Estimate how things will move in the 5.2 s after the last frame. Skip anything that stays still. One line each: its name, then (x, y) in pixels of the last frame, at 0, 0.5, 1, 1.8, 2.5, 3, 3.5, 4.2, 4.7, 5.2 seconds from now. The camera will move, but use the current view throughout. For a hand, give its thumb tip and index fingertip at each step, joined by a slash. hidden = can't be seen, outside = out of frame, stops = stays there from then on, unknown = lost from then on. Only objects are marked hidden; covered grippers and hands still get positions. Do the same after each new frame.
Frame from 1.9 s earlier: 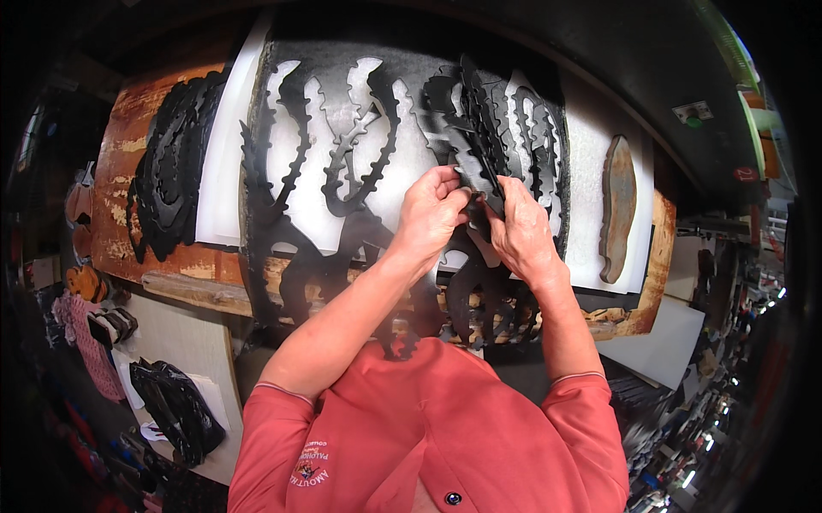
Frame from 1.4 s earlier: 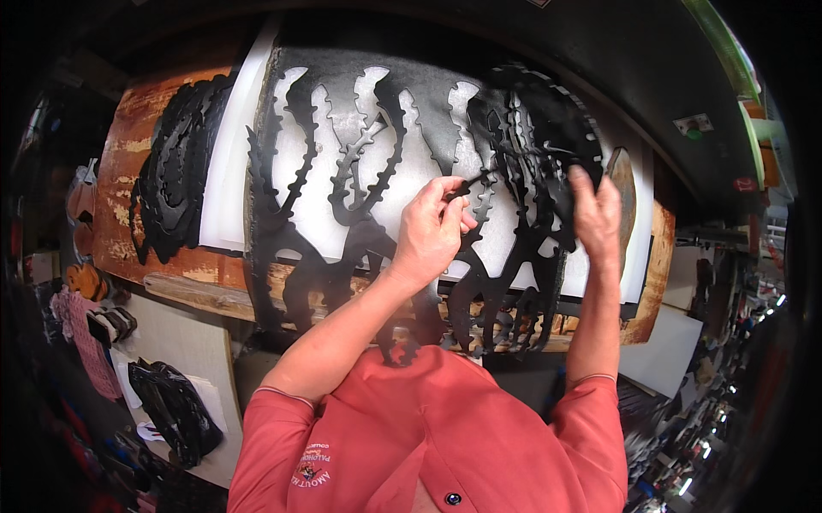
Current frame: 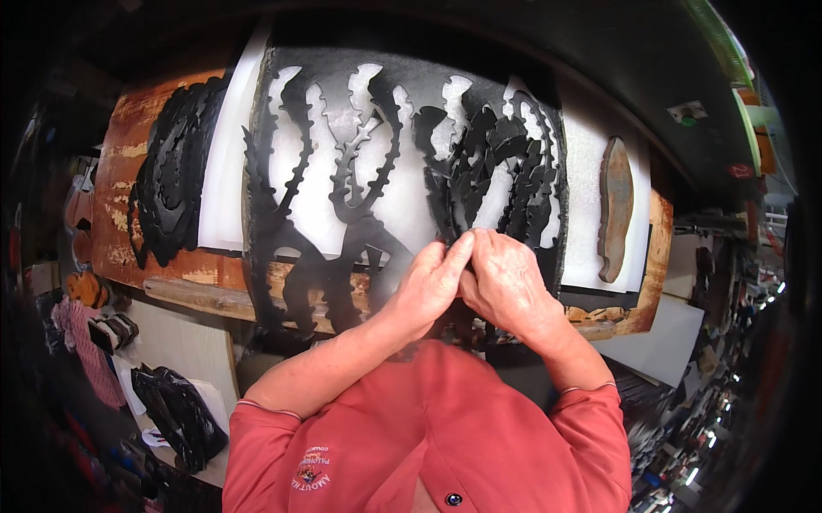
bunch of black serrated rubber cutouts: (485, 180) (469, 211) (465, 194) (319, 97) (175, 148) (173, 159) stops
black rubber sheet with cut-out holes: (405, 192) (405, 192) (405, 192) (405, 192) (405, 192) (405, 192) (405, 192) (418, 183) (427, 195) (408, 193)
sole-shaped cutting die: (615, 209) (615, 209) (615, 209) (615, 209) (615, 209) (615, 209) (615, 209) (610, 189) stops
left hand: (467, 238)/(470, 258) (441, 243)/(462, 243) (456, 251)/(462, 260) (304, 88)/(328, 79) (159, 171)/(172, 165) (141, 200)/(136, 195) (340, 117)/(341, 98) (498, 190)/(473, 151) (442, 181)/(425, 171) (443, 222)/(430, 209)
right hand: (463, 265)/(475, 250) (493, 271)/(512, 240) (485, 271)/(490, 249) (400, 115)/(402, 73) (199, 197)/(189, 176) (191, 230)/(179, 198) (556, 189)/(564, 173) (594, 189)/(627, 187) stops

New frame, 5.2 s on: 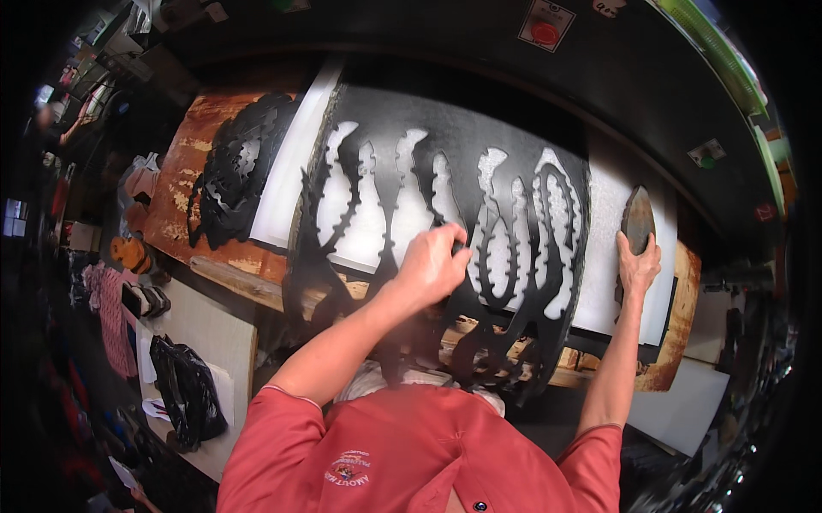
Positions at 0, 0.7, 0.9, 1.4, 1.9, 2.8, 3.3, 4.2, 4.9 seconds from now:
black rubber sheet with cut-out holes: (439, 224) (447, 212) (450, 211) (446, 227) stops
sole-shaped cutting die: (636, 239) (637, 238) (637, 239) (564, 200) (471, 191) (394, 170) (401, 175) (418, 212) (418, 212)
left hand: (467, 253)/(458, 241) (430, 373)/(427, 369) (434, 383)/(425, 380) (344, 184)/(339, 164) (351, 193)/(342, 172) (365, 173)/(359, 144) (367, 177)/(365, 147) (391, 305)/(384, 308) (401, 282)/(389, 287)
right hand: (620, 236)/(652, 233) (621, 232)/(656, 230) (623, 231)/(655, 230) (579, 243)/(580, 186) (450, 267)/(497, 204) (420, 249)/(430, 173) (436, 253)/(437, 198) (647, 286)/(635, 284) (574, 324)/(569, 339)

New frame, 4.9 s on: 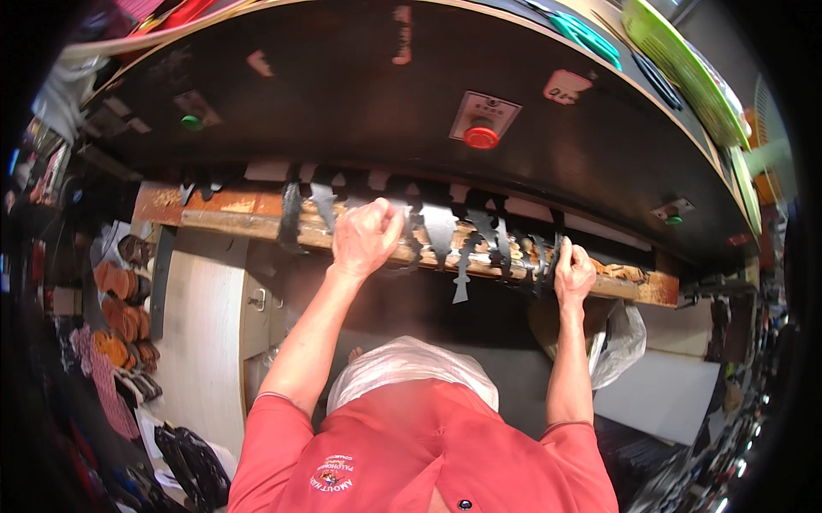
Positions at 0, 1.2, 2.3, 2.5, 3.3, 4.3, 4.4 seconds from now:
sole-shaped cutting die: (407, 141) (407, 141) (399, 106) (398, 100) (491, 70) (458, 124) (459, 123)
left hand: (399, 212)/(388, 219) (425, 231)/(413, 235) (395, 143)/(378, 126) (391, 146)/(379, 143) (381, 137)/(362, 108) (400, 107)/(400, 91) (395, 108)/(399, 92)
right hand: (567, 240)/(567, 260) (455, 167)/(468, 137) (418, 138)/(416, 105) (424, 133)/(416, 101) (508, 116)/(510, 79) (496, 182)/(496, 129) (498, 181)/(496, 130)

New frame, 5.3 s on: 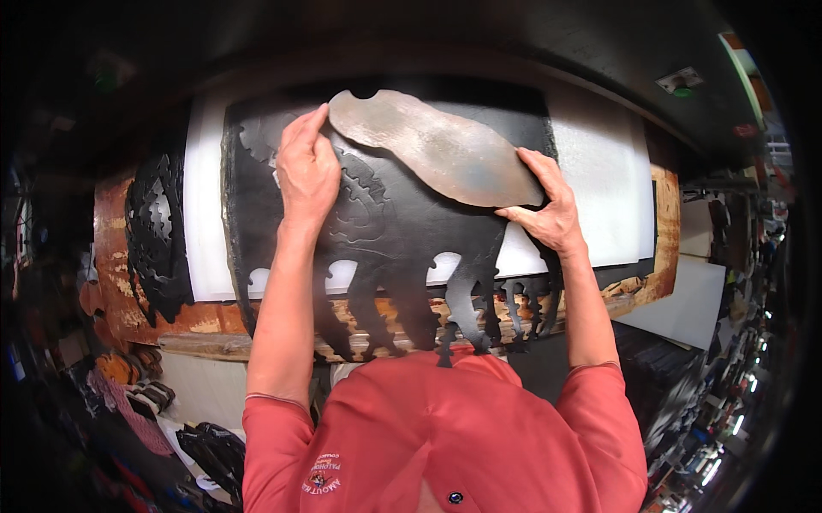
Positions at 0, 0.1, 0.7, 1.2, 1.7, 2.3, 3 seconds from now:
sole-shaped cutting die: (434, 149) (438, 148) hidden hidden hidden hidden (411, 136)
left hand: (315, 137)/(323, 108) (312, 148)/(318, 121) (403, 312)/(397, 322) (405, 297)/(394, 306) (410, 296)/(397, 305) (418, 306)/(405, 318) (351, 175)/(337, 152)
right hand: (499, 212)/(519, 152) (506, 210)/(529, 157) (679, 205)/(663, 204) (608, 260)/(600, 266) (578, 259)/(578, 272) (594, 237)/(588, 249) (449, 195)/(434, 125)

